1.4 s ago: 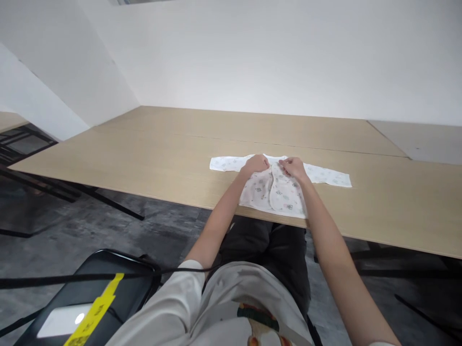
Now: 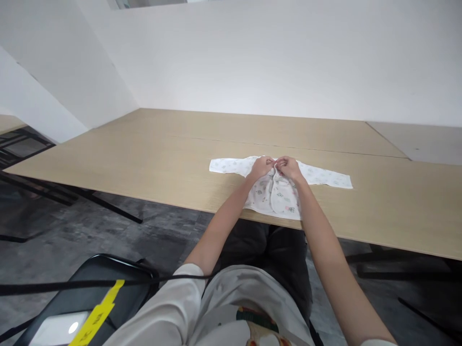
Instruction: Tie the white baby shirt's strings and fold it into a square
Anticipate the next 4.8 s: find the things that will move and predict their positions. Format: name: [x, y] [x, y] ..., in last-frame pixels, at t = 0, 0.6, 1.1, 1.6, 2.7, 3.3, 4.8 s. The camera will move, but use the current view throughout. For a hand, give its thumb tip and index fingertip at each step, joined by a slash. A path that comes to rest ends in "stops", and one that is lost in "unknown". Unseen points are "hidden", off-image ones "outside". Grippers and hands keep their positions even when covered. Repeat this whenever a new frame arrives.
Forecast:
left hand: [274, 164]/[276, 164] [271, 164]/[274, 166] [268, 173]/[276, 175] [273, 178]/[278, 177] [269, 182]/[271, 182] [273, 191]/[276, 189] [271, 189]/[274, 184]
right hand: [277, 167]/[275, 163] [277, 166]/[277, 163] [273, 175]/[280, 180] [280, 178]/[279, 180] [273, 181]/[282, 183] [276, 191]/[284, 190] [274, 192]/[281, 191]

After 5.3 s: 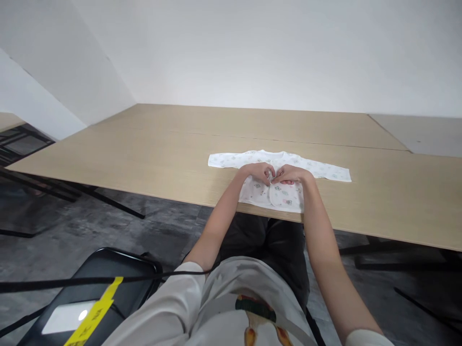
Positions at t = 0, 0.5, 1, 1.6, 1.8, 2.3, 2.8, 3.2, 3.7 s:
white patterned baby shirt: [273, 187] [275, 180] [277, 163] [275, 180] [274, 181] [275, 180] [275, 178] [279, 182] [273, 181]
left hand: [269, 187]/[275, 178] [248, 160]/[248, 154] [233, 134]/[228, 133] [208, 172]/[211, 171] [201, 171]/[199, 163] [210, 173]/[207, 164] [211, 172]/[210, 165] [281, 185]/[284, 174] [235, 194]/[243, 188]
right hand: [270, 186]/[282, 182] [311, 160]/[312, 164] [353, 137]/[364, 139] [359, 190]/[364, 194] [363, 188]/[367, 185] [312, 167]/[316, 160] [251, 200]/[250, 193] [224, 256]/[216, 252] [314, 208]/[304, 199]

